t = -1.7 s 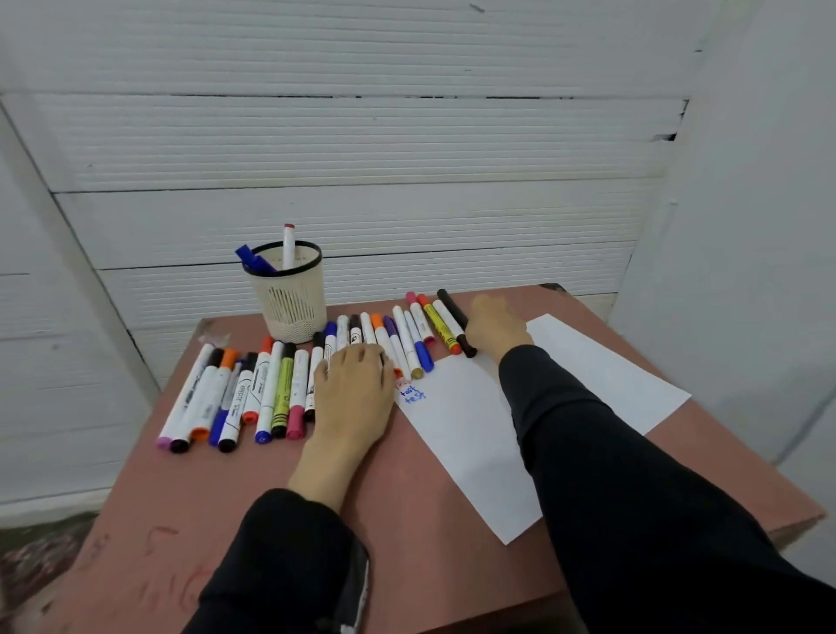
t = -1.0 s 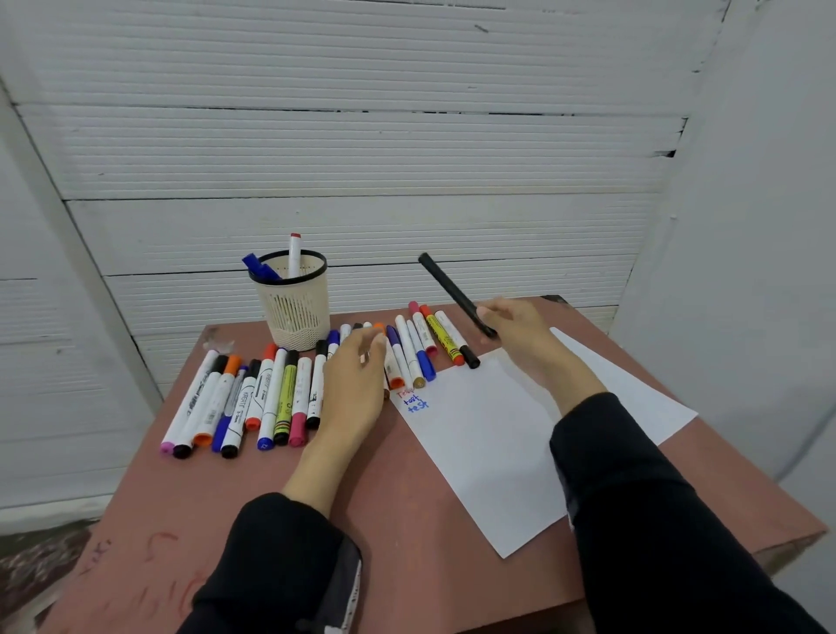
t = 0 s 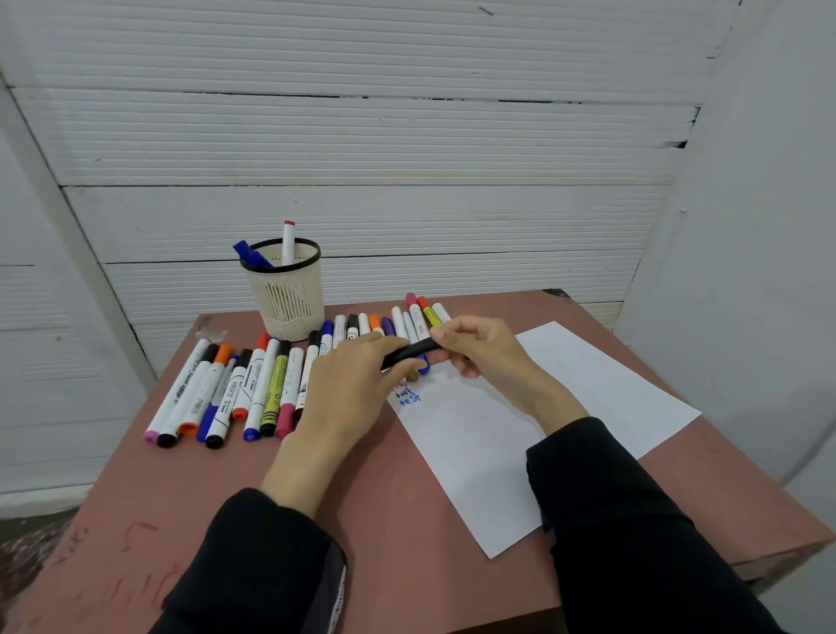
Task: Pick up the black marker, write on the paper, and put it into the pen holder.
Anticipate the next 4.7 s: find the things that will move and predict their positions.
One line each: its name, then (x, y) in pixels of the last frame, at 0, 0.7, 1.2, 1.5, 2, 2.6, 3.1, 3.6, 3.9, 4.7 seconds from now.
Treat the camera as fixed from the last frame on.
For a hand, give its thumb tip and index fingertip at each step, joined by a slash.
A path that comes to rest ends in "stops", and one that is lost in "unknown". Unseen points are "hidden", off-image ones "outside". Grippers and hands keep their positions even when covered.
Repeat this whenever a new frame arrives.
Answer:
black marker: (402, 353) (430, 320) (508, 295) (440, 341) (407, 362) (461, 327) (478, 342) (450, 357) (445, 362) (457, 354)
left hand: (418, 347)/(410, 340) (401, 340)/(403, 335) (394, 325)/(399, 327) (392, 330)/(402, 311) (336, 384)/(350, 336) (307, 292)/(326, 348) (345, 332)/(350, 337) (342, 337)/(347, 348) (353, 343)/(355, 351) (373, 360)/(372, 380)
right hand: (431, 327)/(429, 340) (485, 289)/(471, 294) (514, 280)/(491, 277) (436, 342)/(425, 328) (383, 363)/(411, 366) (446, 314)/(449, 317) (432, 323)/(426, 346) (403, 370)/(420, 387) (401, 374)/(420, 395) (421, 335)/(423, 363)

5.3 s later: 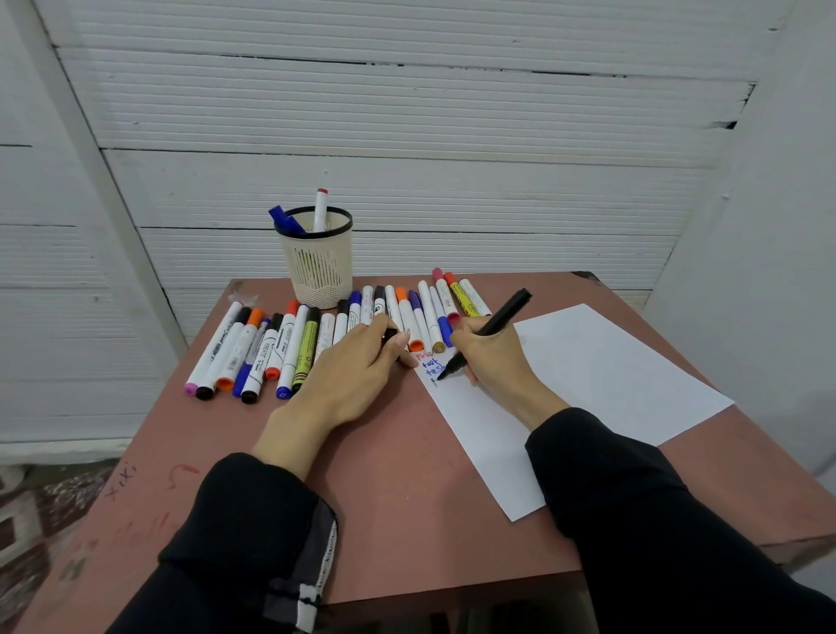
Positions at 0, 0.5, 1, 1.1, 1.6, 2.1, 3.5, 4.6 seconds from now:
black marker: (486, 333) (488, 333) (489, 327) (483, 327) (484, 328) (486, 326) (467, 311) (467, 309)
left hand: (405, 331)/(403, 348) (404, 330)/(404, 347) (406, 330)/(402, 347) (406, 330)/(402, 345) (405, 329)/(401, 346) (406, 329)/(400, 346) (409, 327)/(419, 315) (408, 323)/(416, 305)
right hand: (451, 336)/(463, 346) (453, 336)/(464, 345) (431, 319)/(451, 348) (441, 339)/(464, 350) (443, 339)/(462, 351) (449, 333)/(461, 345) (461, 295)/(456, 311) (459, 285)/(455, 312)

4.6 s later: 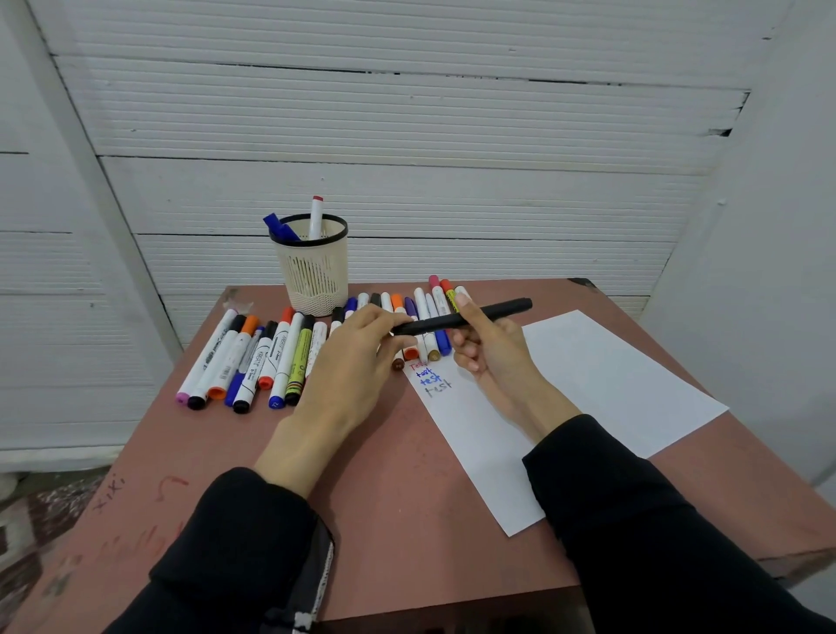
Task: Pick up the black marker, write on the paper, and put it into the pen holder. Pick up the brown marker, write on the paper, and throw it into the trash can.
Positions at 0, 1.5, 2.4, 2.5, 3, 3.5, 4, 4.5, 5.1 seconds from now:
black marker: (462, 318) (286, 193) (320, 235) stops
white marker with dark brown cap: (462, 294) (462, 294) (462, 294) (462, 294) (490, 313) (459, 298) (414, 266) (468, 315) (444, 345)
left hand: (403, 331)/(410, 313) (265, 178)/(267, 161) (364, 305)/(369, 278) (391, 323)/(385, 303) (415, 336)/(407, 318) (425, 312)/(434, 309) (406, 279)/(416, 283) (425, 317)/(425, 326) (386, 326)/(392, 274)
right hand: (454, 294)/(450, 320) (412, 321)/(408, 332) (470, 316)/(460, 311) (490, 317)/(485, 320) (489, 318)/(487, 318) (503, 298)/(500, 297) (485, 299)/(473, 312) (495, 298)/(487, 308) (417, 341)/(445, 359)

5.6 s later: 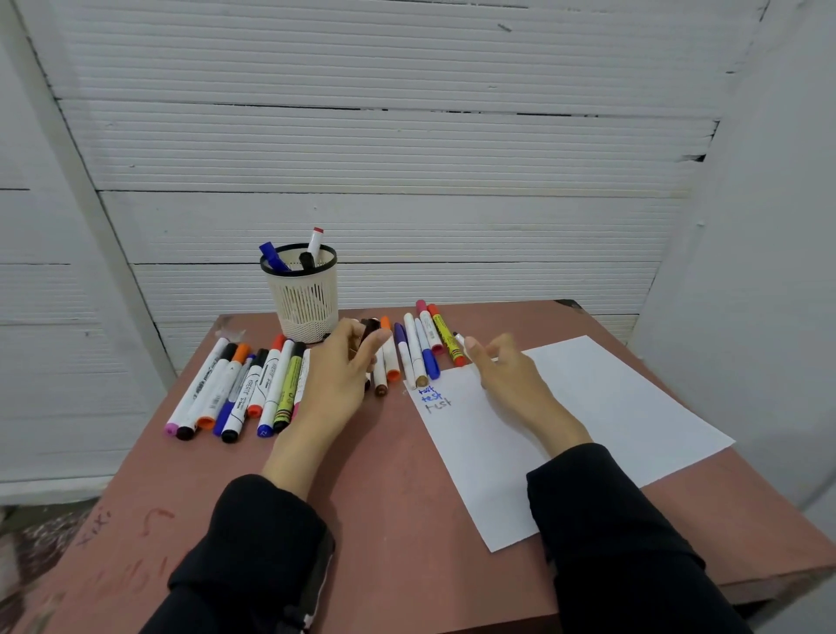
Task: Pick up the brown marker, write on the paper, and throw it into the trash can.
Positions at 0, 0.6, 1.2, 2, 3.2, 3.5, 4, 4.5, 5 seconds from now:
white marker with dark brown cap: (470, 348) (469, 337) (473, 368) (474, 373) (489, 362) (488, 342) (447, 352) (443, 354) (455, 341)
left hand: (388, 325)/(379, 343) (396, 360)/(370, 361) (407, 376)/(371, 362) (413, 379)/(374, 357) (411, 359)/(376, 365) (392, 345)/(390, 349) (409, 358)/(413, 339) (393, 350)/(404, 332) (405, 362)/(418, 339)
right hand: (466, 335)/(478, 351) (469, 344)/(458, 318) (433, 352)/(454, 381) (448, 365)/(461, 377) (463, 350)/(481, 369) (491, 317)/(464, 332) (459, 331)/(454, 346) (458, 334)/(457, 356) (487, 309)/(471, 322)

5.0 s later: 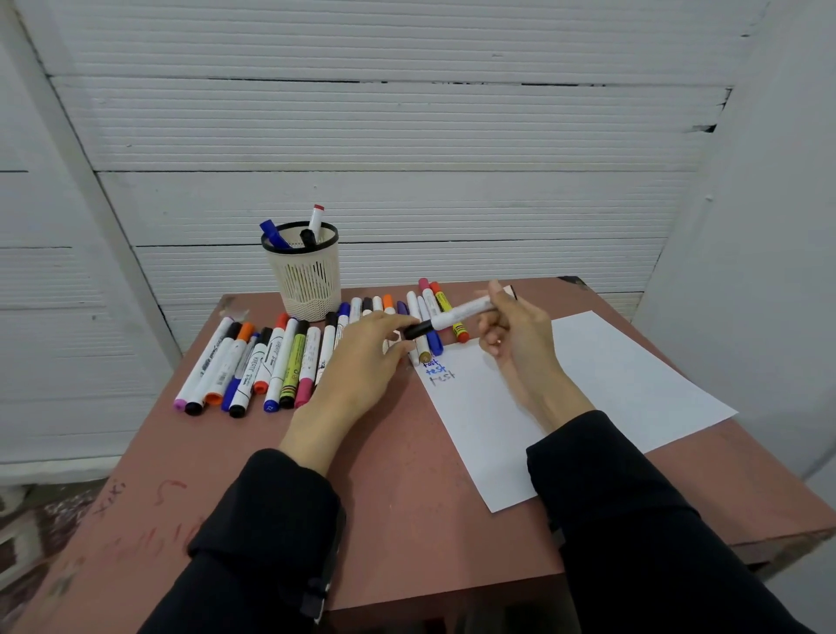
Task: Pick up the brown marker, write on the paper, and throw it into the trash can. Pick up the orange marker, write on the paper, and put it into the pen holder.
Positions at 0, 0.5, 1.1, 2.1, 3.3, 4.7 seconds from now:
white marker with dark brown cap: (457, 314) (635, 296) outside hidden hidden hidden
yellow marker with orange cap: hidden hidden hidden hidden (449, 307) (433, 339)
left hand: (408, 337)/(421, 315) (543, 316)/(551, 311) (750, 404)/(729, 399) (744, 392)/(720, 403) (395, 341)/(387, 325) (389, 322)/(396, 336)
right hand: (489, 283)/(473, 297) (630, 262)/(633, 292) outside (789, 510)/(769, 509) (465, 317)/(464, 316) (413, 333)/(437, 344)

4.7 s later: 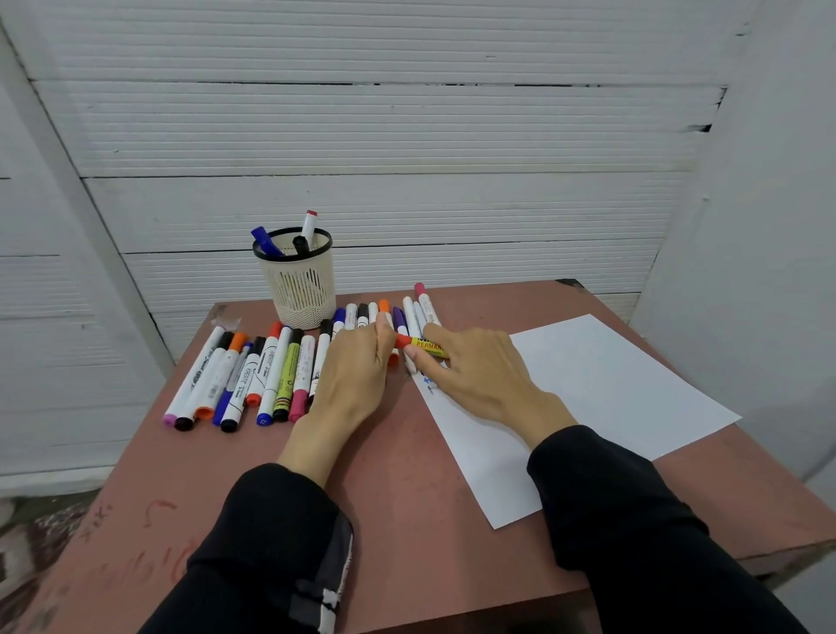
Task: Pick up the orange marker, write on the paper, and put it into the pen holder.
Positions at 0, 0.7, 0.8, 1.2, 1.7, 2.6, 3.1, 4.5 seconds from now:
yellow marker with orange cap: (431, 348) (513, 354) (520, 353) (518, 295) (491, 340) (495, 346) (495, 347) (519, 329)
left hand: (385, 331)/(393, 345) (397, 311)/(385, 308) (400, 319)/(384, 316) (380, 319)/(385, 307) (397, 325)/(390, 313) (400, 329)/(392, 319) (400, 330)/(392, 320) (414, 341)/(414, 319)
right hand: (410, 343)/(435, 353) (497, 320)/(495, 320) (507, 329)/(500, 326) (503, 314)/(496, 300) (446, 322)/(454, 356) (457, 346)/(474, 365) (457, 349)/(477, 365) (475, 300)/(490, 327)

